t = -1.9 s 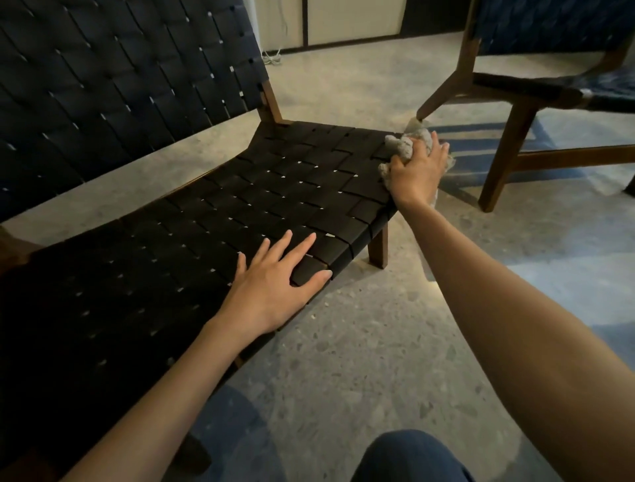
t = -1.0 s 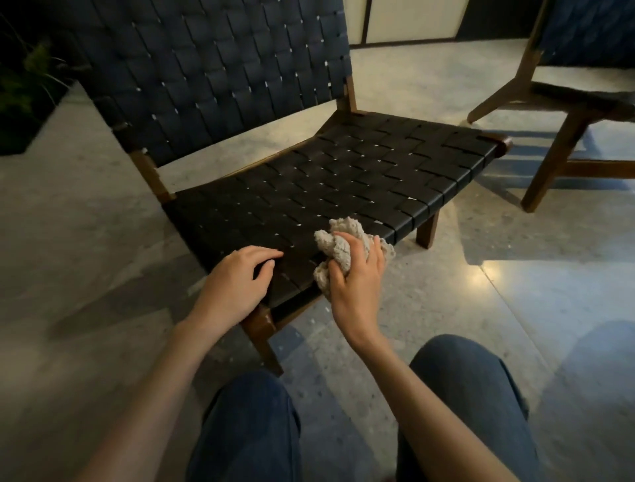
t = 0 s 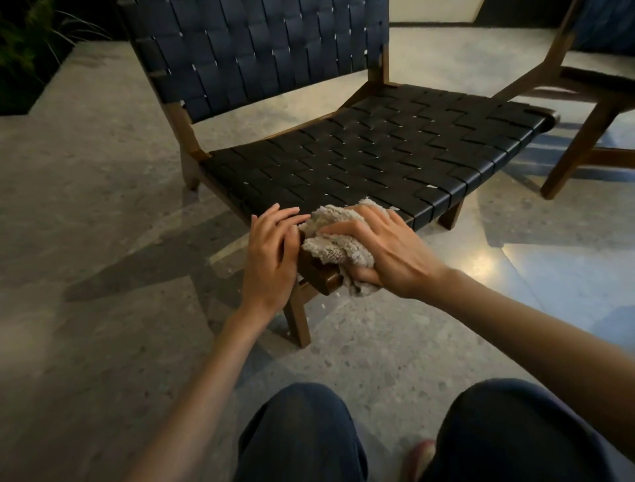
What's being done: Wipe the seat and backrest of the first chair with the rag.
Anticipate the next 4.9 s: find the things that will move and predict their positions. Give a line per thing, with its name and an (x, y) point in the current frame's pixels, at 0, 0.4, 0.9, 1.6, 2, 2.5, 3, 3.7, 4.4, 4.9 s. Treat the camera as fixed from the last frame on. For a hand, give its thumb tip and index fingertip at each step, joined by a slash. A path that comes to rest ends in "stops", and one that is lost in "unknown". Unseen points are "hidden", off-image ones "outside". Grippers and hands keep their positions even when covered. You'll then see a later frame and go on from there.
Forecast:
grey fluffy rag: (339, 238) (365, 286) (331, 334) (310, 351) (358, 367) (302, 351) (330, 349) (315, 320) (285, 277) (289, 291)
left hand: (292, 222)/(307, 213) (298, 274)/(288, 240) (325, 334)/(322, 329) (278, 324)/(279, 328) (320, 360)/(314, 333) (276, 322)/(276, 314) (297, 347)/(281, 321) (280, 310)/(266, 300) (273, 269)/(254, 251) (278, 286)/(270, 269)
right hand: (334, 258)/(326, 221) (340, 301)/(357, 270) (315, 361)/(343, 298) (322, 335)/(323, 303) (331, 357)/(331, 343) (339, 348)/(335, 344) (341, 322)/(338, 320) (340, 304)/(332, 294) (295, 276)/(297, 255) (296, 291)/(292, 265)

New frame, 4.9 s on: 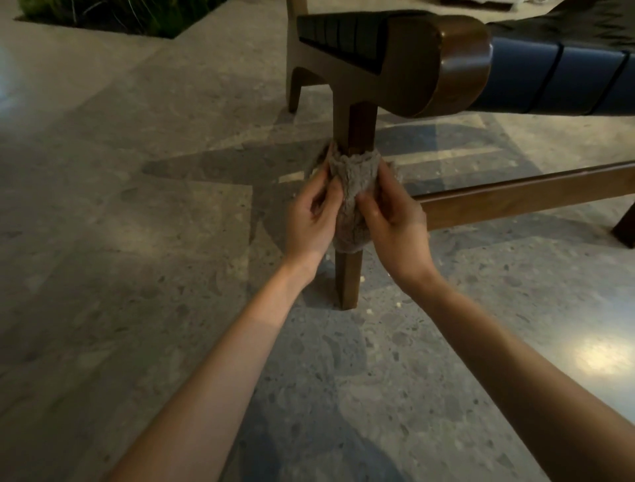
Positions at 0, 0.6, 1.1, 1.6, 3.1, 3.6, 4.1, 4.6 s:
grey fluffy rag: (352, 197) (357, 211) (354, 290) (409, 208) (432, 211) (553, 184) outside outside
left hand: (340, 182)/(336, 156) (344, 209)/(332, 180) (350, 288)/(335, 264) (382, 233)/(388, 194) (397, 240)/(402, 192) (531, 211)/(534, 170) (631, 188)/outside (623, 193)/outside
right hand: (363, 195)/(370, 159) (365, 216)/(379, 185) (359, 290)/(365, 282) (425, 226)/(435, 174) (458, 212)/(454, 175) (569, 193)/(571, 165) outside outside

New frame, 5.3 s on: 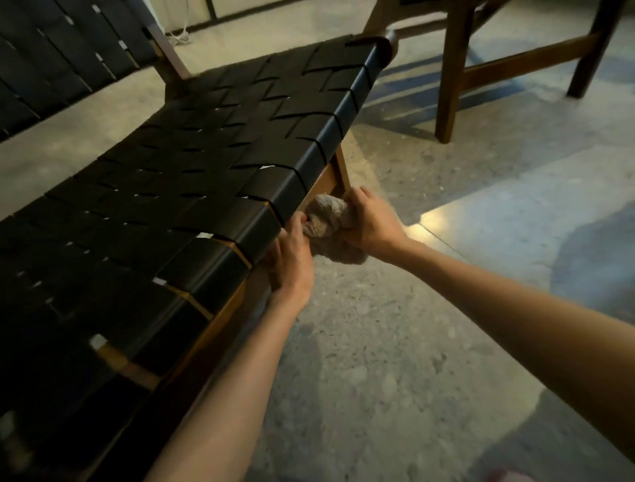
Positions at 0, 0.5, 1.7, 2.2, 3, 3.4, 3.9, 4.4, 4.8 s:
grey fluffy rag: (331, 225) (358, 173) (337, 146) (352, 208) (365, 220) (433, 197) outside hidden hidden
left hand: (297, 235)/(296, 213) (328, 181)/(333, 165) (339, 162)/(324, 149) (351, 217)/(342, 209) (360, 230)/(358, 223) (413, 204)/(406, 198) outside unknown
right hand: (334, 232)/(341, 205) (368, 183)/(382, 162) (350, 146)/(337, 127) (360, 203)/(349, 195) (374, 215)/(360, 214) (437, 190)/(445, 184) outside unknown

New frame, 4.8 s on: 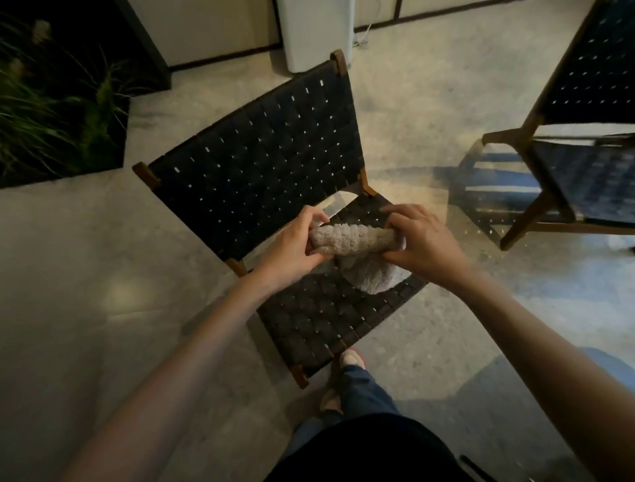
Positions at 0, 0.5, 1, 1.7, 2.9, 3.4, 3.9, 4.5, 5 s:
grey fluffy rag: (361, 252) (297, 216) (240, 244) (173, 341) (273, 373) (289, 385) (280, 372) (269, 354) (262, 348)
left hand: (330, 254)/(329, 221) (267, 205)/(270, 195) (218, 230)/(224, 222) (175, 314)/(182, 323) (264, 340)/(280, 336) (268, 340)/(281, 335) (267, 338)/(279, 333) (252, 309)/(263, 309) (245, 306)/(257, 305)
right hand: (380, 253)/(382, 231) (309, 215)/(310, 199) (258, 255)/(279, 243) (178, 338)/(221, 338) (272, 382)/(271, 386) (290, 378)/(290, 383) (277, 361)/(280, 366) (272, 355)/(269, 351) (268, 350)/(271, 344)

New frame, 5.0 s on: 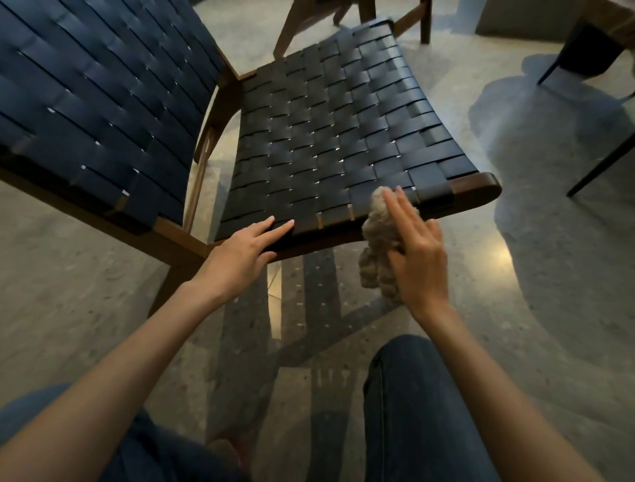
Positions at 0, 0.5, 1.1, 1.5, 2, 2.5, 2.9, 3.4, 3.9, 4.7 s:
grey fluffy rag: (381, 242) (329, 254) (223, 275) (208, 268) (253, 261) (343, 239) (224, 201) (9, 184) outside outside
left hand: (275, 251)/(292, 212) (253, 264)/(262, 220) (214, 295)/(200, 270) (198, 273)/(179, 269) (253, 265)/(222, 265) (329, 242)/(310, 235) (173, 180)/(187, 180) (19, 163)/outside outside outside
right hand: (389, 241)/(391, 193) (333, 251)/(329, 207) (232, 268)/(217, 238) (226, 253)/(217, 242) (281, 244)/(272, 236) (376, 226)/(374, 203) (259, 176)/(262, 164) outside outside outside

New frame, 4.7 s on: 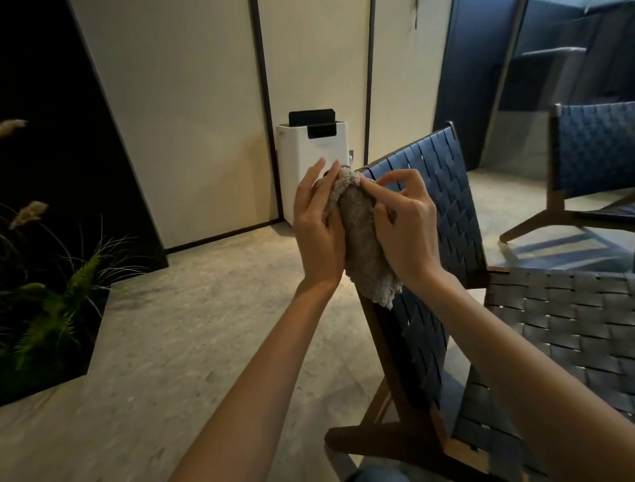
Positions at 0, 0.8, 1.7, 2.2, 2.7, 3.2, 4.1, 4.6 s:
grey fluffy rag: (361, 237) (379, 300) (428, 454) outside outside outside outside outside
left hand: (340, 193)/(331, 167) (361, 261)/(352, 241) (415, 452)/(406, 421) outside/(443, 473) outside outside outside outside
right hand: (369, 197)/(367, 179) (380, 275)/(376, 258) (444, 441)/(435, 442) outside outside outside outside outside

